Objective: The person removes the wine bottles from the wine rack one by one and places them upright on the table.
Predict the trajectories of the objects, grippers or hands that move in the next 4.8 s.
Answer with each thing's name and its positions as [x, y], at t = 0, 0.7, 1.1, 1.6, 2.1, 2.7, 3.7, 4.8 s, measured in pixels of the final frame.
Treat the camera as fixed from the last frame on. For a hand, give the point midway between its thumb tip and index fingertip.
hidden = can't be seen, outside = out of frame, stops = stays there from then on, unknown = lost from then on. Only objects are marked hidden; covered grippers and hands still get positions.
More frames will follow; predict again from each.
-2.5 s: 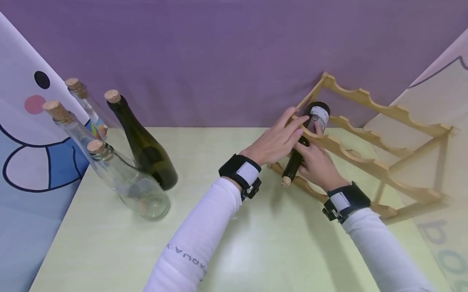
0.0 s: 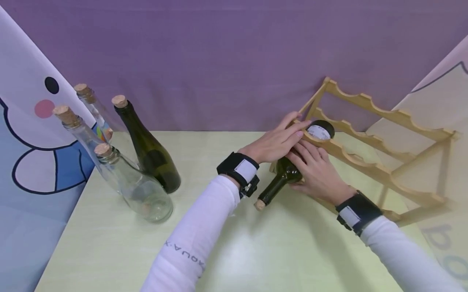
dark green corked wine bottle with white label: [297, 159] [298, 160] [296, 161] [293, 169] [292, 169] [288, 172] [271, 175] [246, 167]
left hand: [300, 127] [299, 129] [300, 128] [300, 128] [282, 122] [251, 129] [233, 136] [224, 141]
right hand: [283, 169] [287, 160] [285, 164] [284, 171] [283, 170] [280, 174] [263, 174] [244, 166]

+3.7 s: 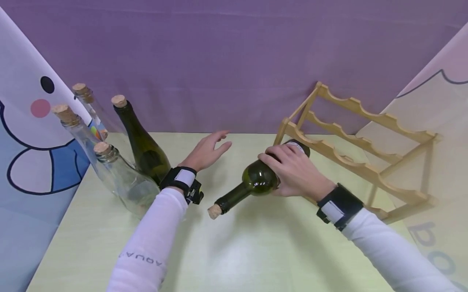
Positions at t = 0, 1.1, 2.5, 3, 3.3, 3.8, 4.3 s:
dark green corked wine bottle with white label: [266, 174] [242, 167] [244, 168] [242, 166] [240, 167] stops
left hand: [229, 137] [220, 142] [212, 152] [224, 176] [237, 176] [237, 182] [240, 173]
right hand: [258, 174] [240, 166] [239, 168] [237, 167] [236, 167] [234, 167] [238, 161]

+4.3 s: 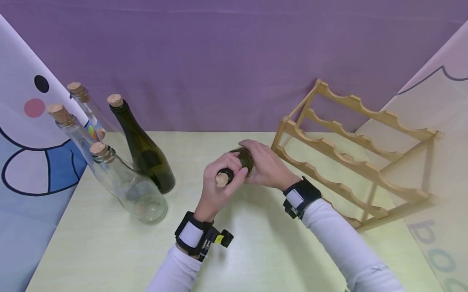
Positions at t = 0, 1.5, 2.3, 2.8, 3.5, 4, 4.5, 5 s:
dark green corked wine bottle with white label: [238, 164] [233, 172] [236, 181] [237, 183] [234, 182] [213, 173] [198, 168] [186, 166]
left hand: [240, 172] [241, 137] [249, 147] [252, 149] [247, 151] [225, 142] [206, 135] [191, 132]
right hand: [237, 160] [265, 181] [269, 182] stops

